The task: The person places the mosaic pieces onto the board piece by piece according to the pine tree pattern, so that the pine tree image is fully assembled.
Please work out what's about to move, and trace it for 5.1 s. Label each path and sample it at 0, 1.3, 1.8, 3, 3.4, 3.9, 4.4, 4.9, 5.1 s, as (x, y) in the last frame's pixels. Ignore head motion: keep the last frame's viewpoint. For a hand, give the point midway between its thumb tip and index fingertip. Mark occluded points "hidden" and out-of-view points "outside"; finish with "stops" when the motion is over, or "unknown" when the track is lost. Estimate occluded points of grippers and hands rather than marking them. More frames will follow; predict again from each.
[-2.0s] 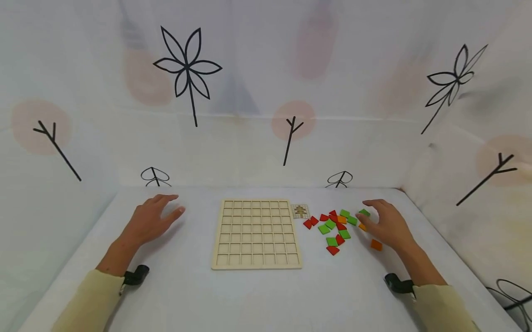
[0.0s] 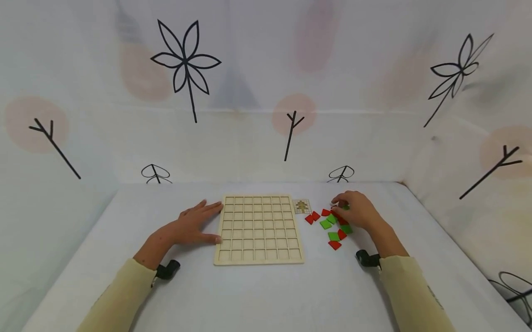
red triangle mosaic piece: (335, 208) (335, 208) hidden (336, 208) (328, 203) (302, 199) (284, 197) (268, 195) (264, 196)
right hand: (340, 208) (341, 209) (344, 210) (343, 211) (336, 205) (311, 200) (291, 196) (275, 192) (271, 191)

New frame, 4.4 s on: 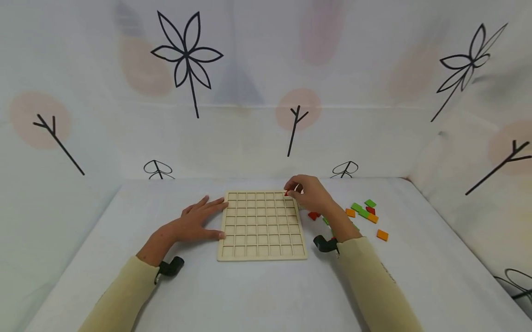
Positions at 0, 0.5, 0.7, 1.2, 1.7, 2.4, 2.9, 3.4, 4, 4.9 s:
red triangle mosaic piece: (287, 194) (271, 191) (266, 192) (260, 196) stops
right hand: (294, 192) (278, 188) (274, 188) (267, 192) (266, 194) (266, 193) (266, 193) (271, 189) (289, 194) (319, 213)

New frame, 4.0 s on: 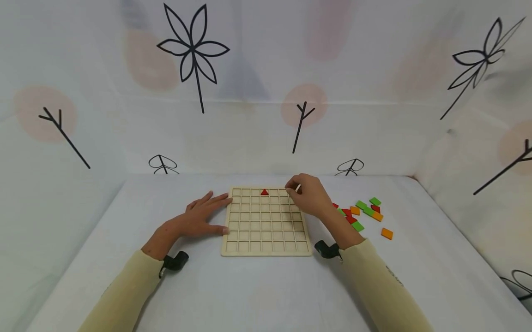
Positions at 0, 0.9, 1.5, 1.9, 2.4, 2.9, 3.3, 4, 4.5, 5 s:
red cut-corner mosaic piece: hidden (316, 213) (312, 211) (311, 210) (312, 210) (311, 212) (309, 210) (293, 199) (280, 195) (274, 198)
right hand: (294, 191) (324, 211) (324, 214) (319, 213) (317, 214) (318, 215) (317, 212) (301, 198) (287, 195) (281, 198)

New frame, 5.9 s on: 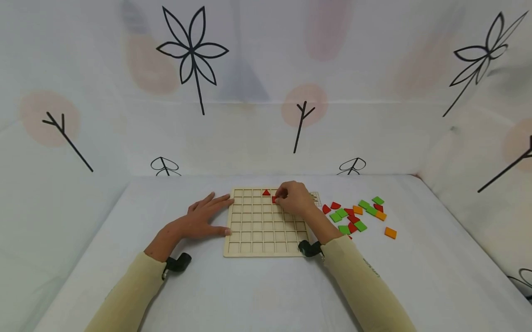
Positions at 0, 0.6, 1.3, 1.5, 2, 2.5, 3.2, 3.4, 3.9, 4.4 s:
red cut-corner mosaic piece: hidden hidden hidden (326, 210) (325, 209) (322, 211) (321, 212) (322, 213) (312, 208) (285, 200)
right hand: (284, 199) (297, 199) (324, 203) (332, 201) (331, 210) (332, 214) (329, 216) (329, 216) (321, 208) (292, 199)

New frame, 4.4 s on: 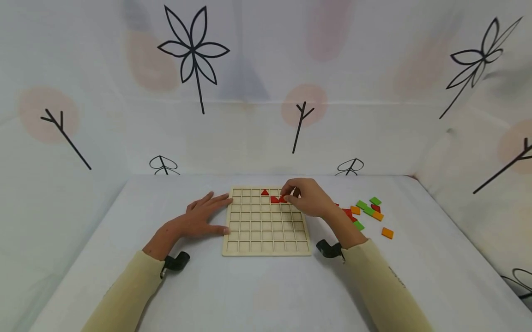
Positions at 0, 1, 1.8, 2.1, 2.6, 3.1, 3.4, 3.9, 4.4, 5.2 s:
red cut-corner mosaic piece: (283, 200) (258, 195) (255, 200) stops
right hand: (291, 198) (265, 193) (262, 196) (262, 197) (263, 197) (280, 195) (296, 195) (323, 198) (334, 213) (336, 219)

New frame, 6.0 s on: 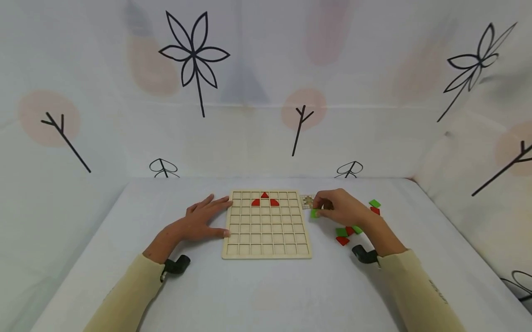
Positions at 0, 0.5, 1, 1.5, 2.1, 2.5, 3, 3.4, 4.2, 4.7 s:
green square mosaic piece: (316, 213) (298, 208) (280, 199) (269, 197) (265, 200) stops
right hand: (322, 213) (305, 207) (287, 198) (275, 195) (272, 198) (271, 198) (272, 199) (284, 195) (316, 197) (337, 198)

